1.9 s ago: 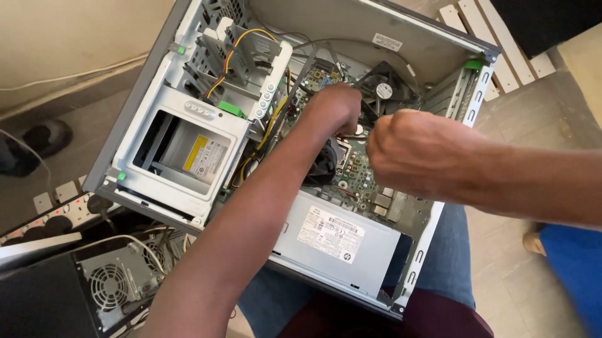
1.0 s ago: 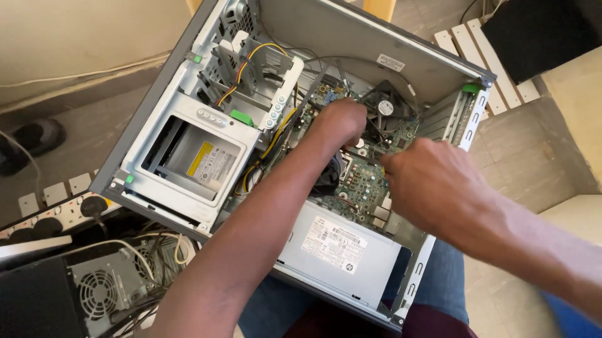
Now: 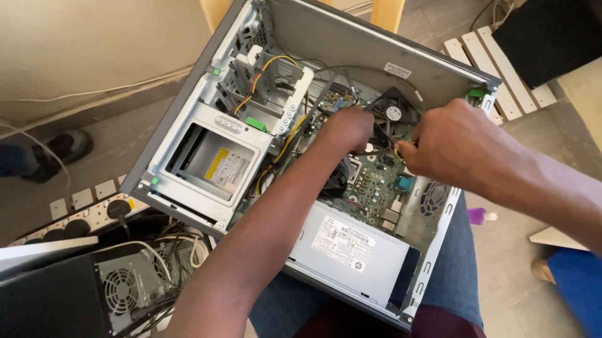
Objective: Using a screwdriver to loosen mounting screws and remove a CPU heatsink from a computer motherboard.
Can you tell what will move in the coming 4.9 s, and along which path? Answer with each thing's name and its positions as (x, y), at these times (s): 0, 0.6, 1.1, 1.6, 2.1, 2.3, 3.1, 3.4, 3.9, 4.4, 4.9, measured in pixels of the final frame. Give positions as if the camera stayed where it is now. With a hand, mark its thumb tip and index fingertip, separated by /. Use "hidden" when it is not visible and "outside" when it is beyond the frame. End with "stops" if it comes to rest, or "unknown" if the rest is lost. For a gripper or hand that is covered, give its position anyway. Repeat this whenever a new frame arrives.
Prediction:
yellow and black screwdriver: (397, 151) (379, 158) (406, 143) (405, 153) (393, 154) (389, 154) (409, 159) (431, 173) (448, 224) (442, 217) (436, 211)
left hand: (358, 143)/(360, 137) (354, 149)/(354, 139) (354, 146)/(356, 139) (358, 145)/(360, 135) (355, 150)/(355, 142) (352, 150)/(355, 142) (353, 152)/(354, 145) (349, 150)/(353, 149) (354, 147)/(360, 148) (378, 147)/(376, 147) (501, 179)/(483, 178)
right hand: (389, 145)/(401, 143) (408, 175)/(424, 177) (390, 137)/(390, 146) (413, 167)/(431, 179) (406, 147)/(424, 158) (406, 157)/(423, 159) (422, 168)/(427, 167) (435, 189)/(438, 167) (464, 239)/(471, 219) unknown

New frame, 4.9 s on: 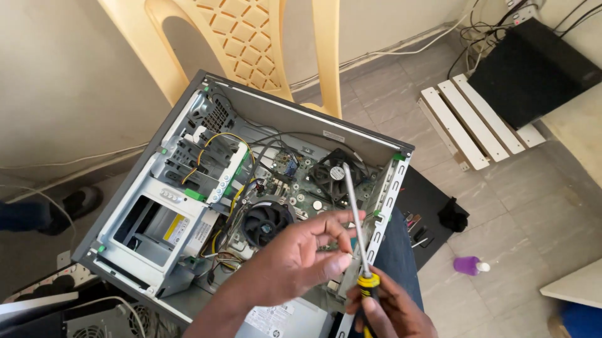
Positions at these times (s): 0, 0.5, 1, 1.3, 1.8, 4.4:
yellow and black screwdriver: (367, 272) (370, 276) (395, 268) (404, 258) (396, 261) hidden
small metal screw: (349, 253) (399, 266) (437, 275) (476, 287) (517, 275) hidden
left hand: (347, 257)/(345, 253) (392, 272)/(391, 264) (434, 278)/(427, 270) (434, 262)/(438, 267) (418, 273)/(419, 276) unknown
right hand: (365, 299)/(368, 270) (399, 284)/(409, 254) (434, 278)/(441, 269) (468, 287)/(474, 280) (509, 272)/(506, 269) (397, 273)/(393, 274)

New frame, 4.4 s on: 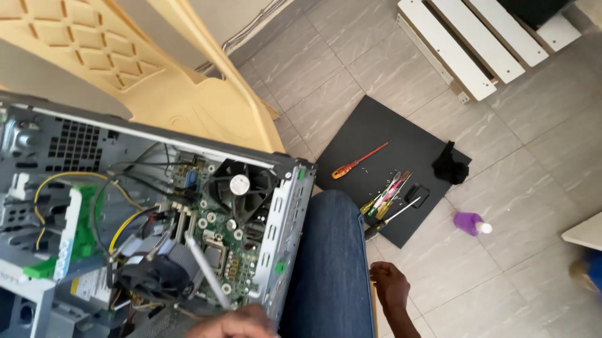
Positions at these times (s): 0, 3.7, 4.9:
CPU heatsink with round black fan: (157, 272) (153, 288) (152, 277)

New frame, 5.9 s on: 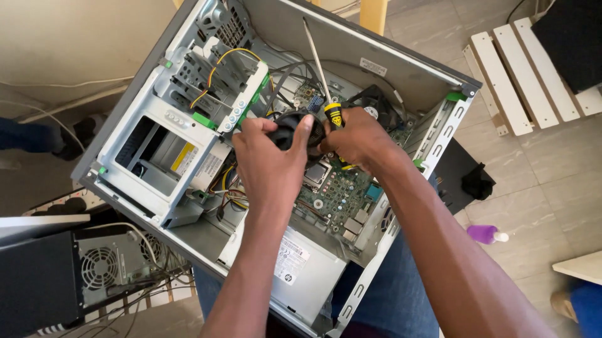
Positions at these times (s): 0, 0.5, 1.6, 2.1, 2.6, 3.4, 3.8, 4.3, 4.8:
yellow and black screwdriver: (331, 105) (325, 98) (334, 101) (389, 233) (350, 230) (354, 225) (354, 224) (326, 203) (352, 216)
left hand: (309, 121)/(272, 132) (257, 147)/(271, 138) (276, 170)/(273, 148) (290, 174)/(306, 156) (314, 176)/(321, 185) (328, 175)/(328, 186) (323, 173)/(321, 181) (311, 177)/(328, 175) (304, 200)/(314, 197)
right hand: (323, 134)/(328, 139) (321, 135)/(329, 126) (327, 130)/(333, 128) (389, 238)/(390, 224) (361, 249)/(350, 219) (364, 233)/(360, 213) (361, 231)/(357, 212) (319, 195)/(320, 176) (356, 220)/(353, 208)

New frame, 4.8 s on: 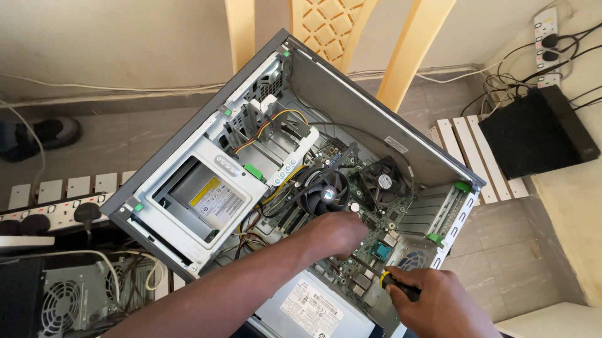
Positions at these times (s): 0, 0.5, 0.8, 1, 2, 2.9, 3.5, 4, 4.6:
yellow and black screwdriver: (384, 277) (384, 277) (382, 277) (380, 275) (378, 274) (369, 273) (368, 267) (369, 282) (365, 245)
left hand: (332, 254)/(340, 251) (332, 253)/(346, 240) (343, 243)/(345, 263) (341, 245)/(341, 259) (346, 233)/(347, 220) (321, 240)/(342, 233) (326, 244)/(339, 242) (324, 236)/(325, 246) (336, 237)/(340, 239)
right hand: (390, 281)/(383, 268) (393, 286)/(388, 279) (394, 287)/(390, 284) (392, 289)/(389, 289) (391, 258)/(393, 262) (394, 298)/(376, 272) (382, 269)/(367, 252) (377, 296)/(374, 290) (404, 264)/(390, 245)

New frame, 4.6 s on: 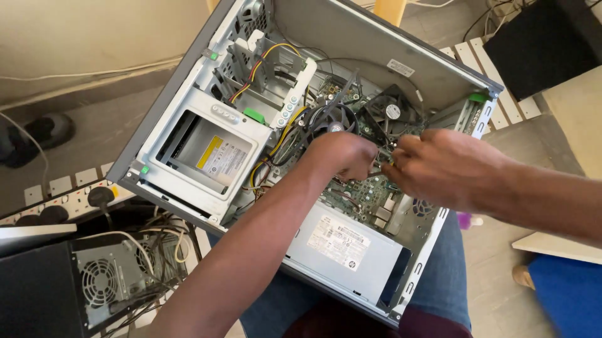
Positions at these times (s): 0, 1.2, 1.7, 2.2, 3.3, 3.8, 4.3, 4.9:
yellow and black screwdriver: (382, 172) (387, 186) (402, 184) (395, 178) (412, 190) (413, 185) (403, 184) hidden
left hand: (351, 169)/(355, 172) (347, 176)/(352, 176) (342, 181)/(347, 182) (361, 189)/(357, 188) (328, 172)/(346, 183) (346, 169)/(359, 177) (341, 176)/(349, 182) (340, 174)/(347, 185)
right hand: (424, 182)/(408, 166) (386, 203)/(379, 181) (402, 191)/(426, 200) (400, 166)/(430, 163) (420, 193)/(421, 205) (405, 197)/(424, 175) (394, 211)/(404, 185) (422, 178)/(417, 185)

